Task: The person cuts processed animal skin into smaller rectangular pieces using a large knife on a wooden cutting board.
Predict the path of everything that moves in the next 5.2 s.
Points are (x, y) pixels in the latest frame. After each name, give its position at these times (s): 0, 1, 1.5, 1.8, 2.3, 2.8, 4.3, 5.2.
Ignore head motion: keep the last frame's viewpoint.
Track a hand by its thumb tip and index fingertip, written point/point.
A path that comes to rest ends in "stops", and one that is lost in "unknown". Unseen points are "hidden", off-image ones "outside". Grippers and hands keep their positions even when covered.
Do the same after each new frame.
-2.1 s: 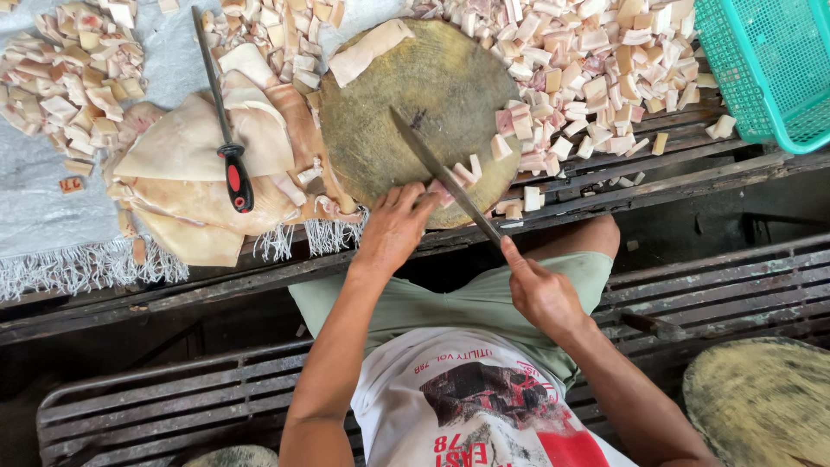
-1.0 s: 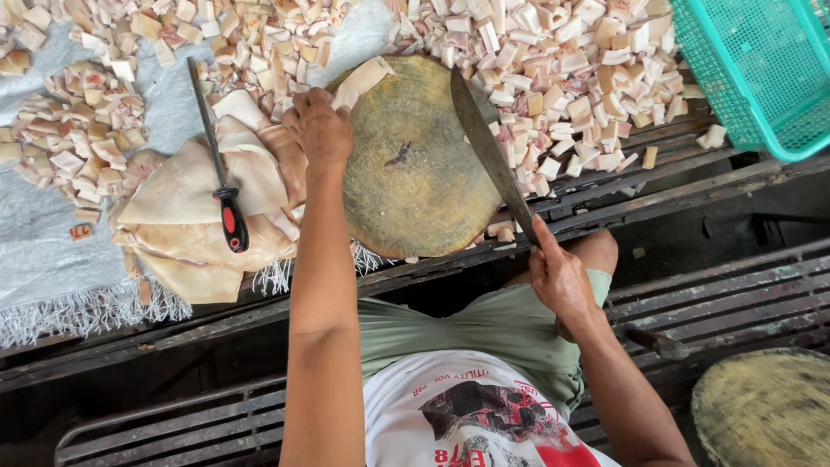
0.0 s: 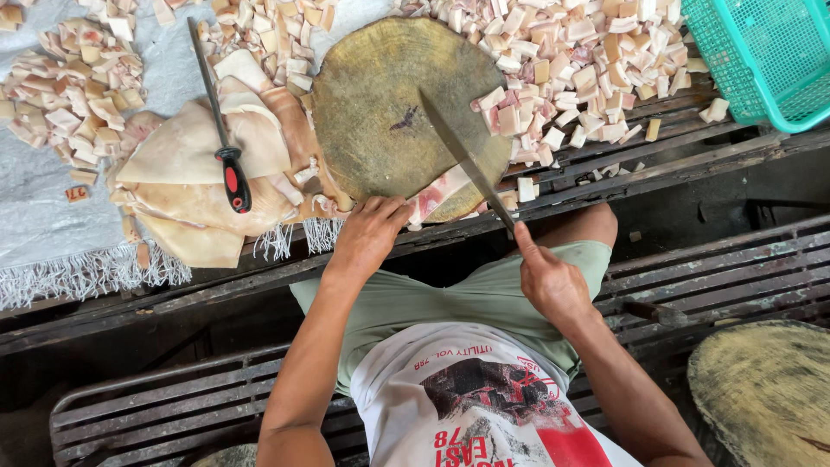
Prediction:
large machete knife: (480, 184) (453, 195) (464, 188) (487, 168) (470, 202) (506, 154) (200, 146) (517, 110)
pale white skin sheet: (201, 149) (201, 149) (201, 149) (201, 149) (201, 149) (201, 149) (178, 159) (399, 145)
left hand: (393, 226)/(406, 209) (393, 224)/(406, 207) (399, 226)/(406, 209) (402, 225)/(405, 212) (406, 226)/(407, 218) (407, 220)/(409, 207) (126, 154)/(119, 137) (360, 87)/(365, 90)
right hand: (530, 262)/(523, 224) (518, 272)/(511, 233) (511, 275)/(506, 237) (539, 271)/(543, 233) (524, 274)/(519, 233) (547, 225)/(543, 194) (237, 185)/(223, 146) (526, 194)/(542, 142)

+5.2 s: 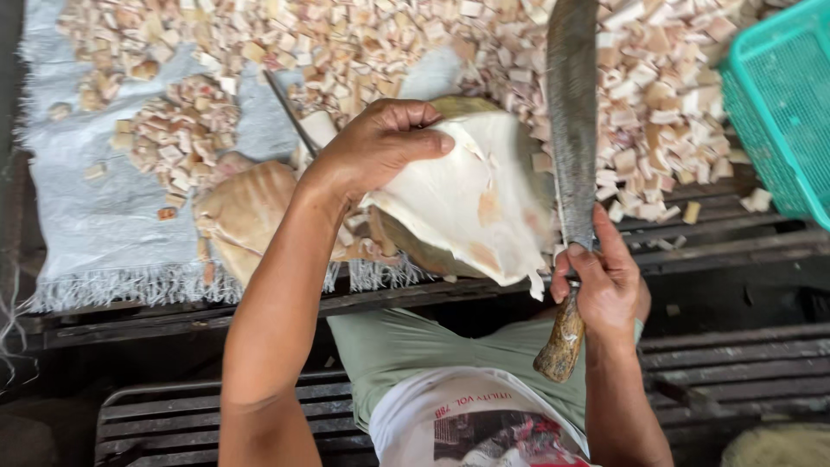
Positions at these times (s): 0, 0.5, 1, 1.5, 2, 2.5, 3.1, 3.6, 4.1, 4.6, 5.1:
large machete knife: (575, 175) (565, 220) (566, 212) (542, 226) (530, 204) (528, 234) (531, 250) (543, 256) (557, 219) (521, 237) (521, 227)
pale white skin sheet: (467, 195) (499, 185) (486, 195) (480, 189) (475, 188) (481, 194) (485, 196) (483, 195) (478, 204) (479, 201) (466, 214)
left hand: (447, 145)/(446, 146) (497, 214)/(466, 198) (455, 206)/(434, 187) (481, 202)/(420, 184) (484, 216)/(447, 198) (500, 236)/(469, 219) (488, 225)/(463, 209) (479, 247)/(491, 218) (477, 259)/(476, 239) (461, 251)/(467, 237) (461, 269)/(465, 248)
right hand: (576, 251)/(595, 206) (574, 276)/(584, 242) (576, 259)/(586, 225) (557, 279)/(564, 243) (550, 255)/(551, 220) (553, 302)/(555, 264) (561, 329)/(560, 291) (577, 327)/(578, 290) (585, 310)/(598, 277) (555, 313)/(553, 275) (549, 298)/(553, 261)

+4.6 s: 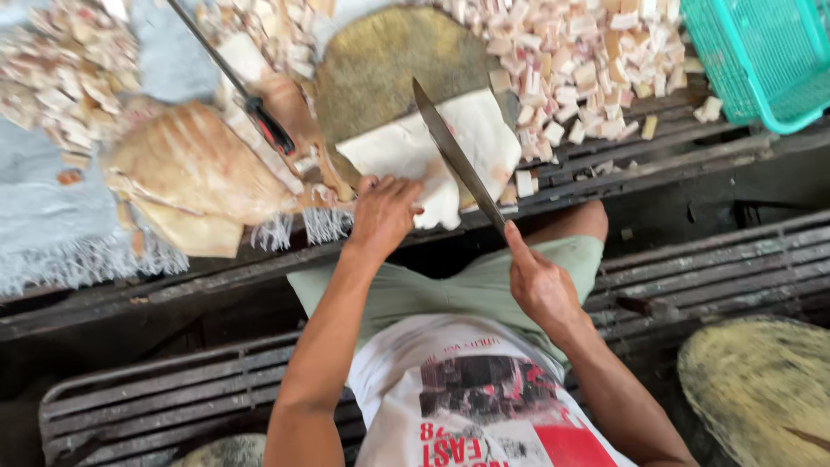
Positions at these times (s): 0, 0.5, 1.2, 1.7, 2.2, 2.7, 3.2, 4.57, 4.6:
large machete knife: (476, 188) (473, 176) (477, 183) (529, 162) (568, 157) (555, 167) (584, 143) (488, 168) (484, 170)
pale white skin sheet: (428, 153) (415, 169) (400, 185) (439, 195) (449, 202) (449, 202) (449, 202) (414, 191) (413, 192)
tapered white skin piece: hidden hidden (496, 142) (496, 142) (496, 142) (504, 144) (532, 80) (491, 92) (491, 92)
left hand: (415, 209)/(419, 194) (417, 229)/(417, 206) (405, 221)/(402, 202) (455, 150)/(461, 129) (544, 80)/(511, 8) (478, 133)/(450, 133) (544, 23)/(523, 30) (386, 204)/(378, 184) (385, 204)/(378, 184)
right hand: (516, 263)/(511, 225) (508, 249)/(509, 210) (508, 248)/(508, 209) (535, 224)/(550, 185) (561, 216)/(583, 181) (551, 219)/(571, 185) (575, 208)/(602, 172) (516, 239)/(519, 199) (514, 240)/(515, 200)

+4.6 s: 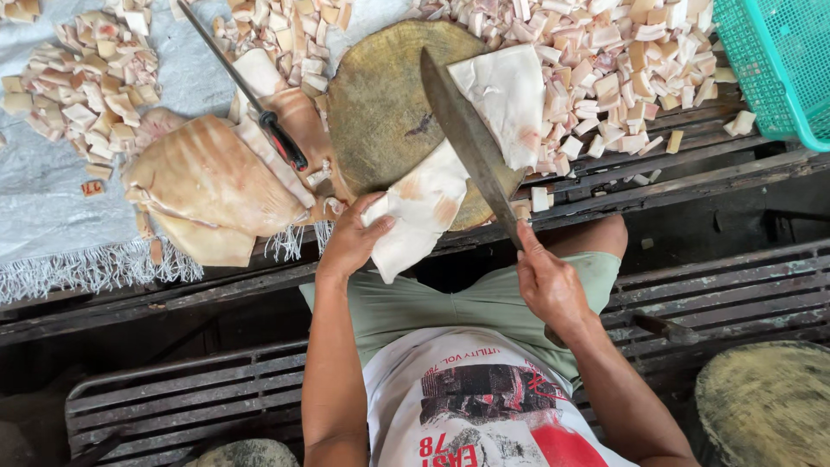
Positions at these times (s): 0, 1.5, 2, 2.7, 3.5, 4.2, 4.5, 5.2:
large machete knife: (493, 189) (465, 184) (466, 211) (452, 207) (486, 195) (609, 153) (463, 193) (568, 191)
pale white skin sheet: (421, 208) (418, 209) (409, 232) (418, 219) (432, 200) (436, 187) (443, 194) (475, 190)
left hand: (393, 219)/(386, 199) (400, 208)/(386, 195) (390, 212)/(375, 197) (399, 212)/(381, 192) (411, 188)/(397, 173) (419, 192)/(400, 176) (433, 196)/(414, 180) (457, 207)/(521, 136)
right hand: (521, 260)/(524, 221) (511, 262)/(506, 222) (512, 286)/(504, 250) (496, 274)/(488, 240) (518, 267)/(517, 230) (570, 270)/(611, 244) (509, 273)/(504, 235) (568, 249)/(589, 214)

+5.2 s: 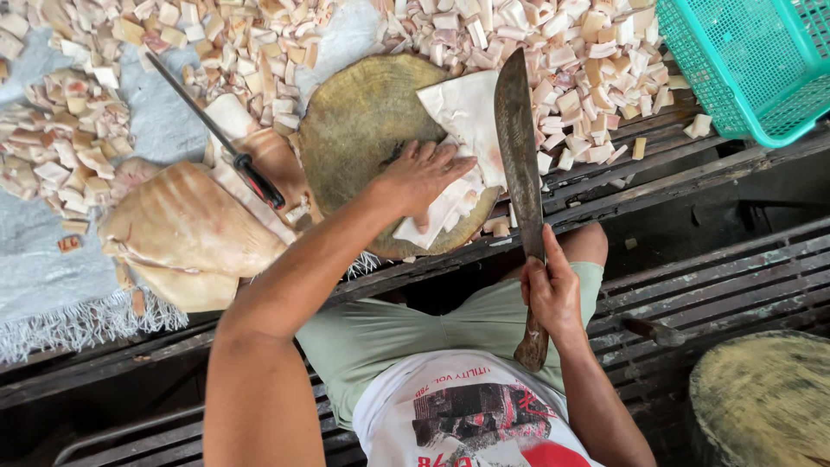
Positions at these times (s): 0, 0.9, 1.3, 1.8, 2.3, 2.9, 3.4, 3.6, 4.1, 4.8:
large machete knife: (527, 205) (528, 199) (559, 192) (553, 202) (528, 207) (468, 195) (457, 197) (485, 198) (452, 200) (475, 202)
pale white skin sheet: (434, 214) (389, 152) (360, 120) stops
tapered white skin piece: (469, 117) (469, 117) (469, 117) (484, 133) (442, 214) (413, 236) (405, 230) (412, 230) stops
left hand: (421, 230)/(475, 156) (375, 163)/(379, 144) (402, 131)/(399, 95) (485, 119)/(470, 83) (407, 221)/(399, 213) (385, 263)/(383, 257) (382, 262)/(378, 255) (389, 249)/(385, 247) (396, 253)/(385, 250) (403, 240)/(398, 235)
right hand: (533, 261)/(549, 225) (535, 263)/(550, 224) (556, 257)/(581, 219) (553, 261)/(575, 223) (540, 272)/(553, 233) (512, 277)/(515, 241) (512, 283)/(506, 247) (510, 263)/(514, 226) (503, 280)/(502, 245) (505, 268)/(504, 232)

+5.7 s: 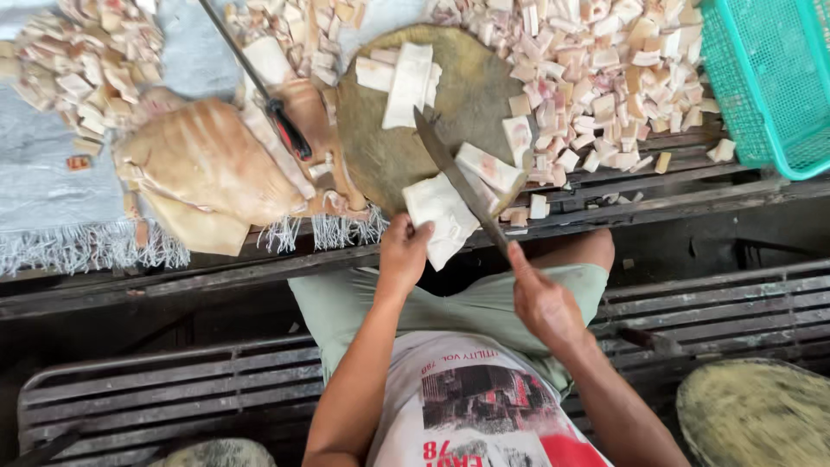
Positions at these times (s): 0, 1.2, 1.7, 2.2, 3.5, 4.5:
large machete knife: (471, 201) (530, 163) (505, 190) (547, 178) (533, 138) (547, 159)
tapered white skin piece: (441, 218) (448, 188) (470, 205) (485, 178) (411, 52) (427, 64)
left hand: (431, 222)/(424, 223) (413, 198)/(390, 177) (483, 192)/(473, 167) (454, 203)/(507, 141) (474, 109)/(472, 61) (470, 127)/(466, 93)
right hand: (521, 284)/(514, 249) (523, 268)/(525, 234) (520, 247)/(528, 206) (547, 226)/(563, 194) (530, 183)/(548, 151) (547, 195)/(564, 166)

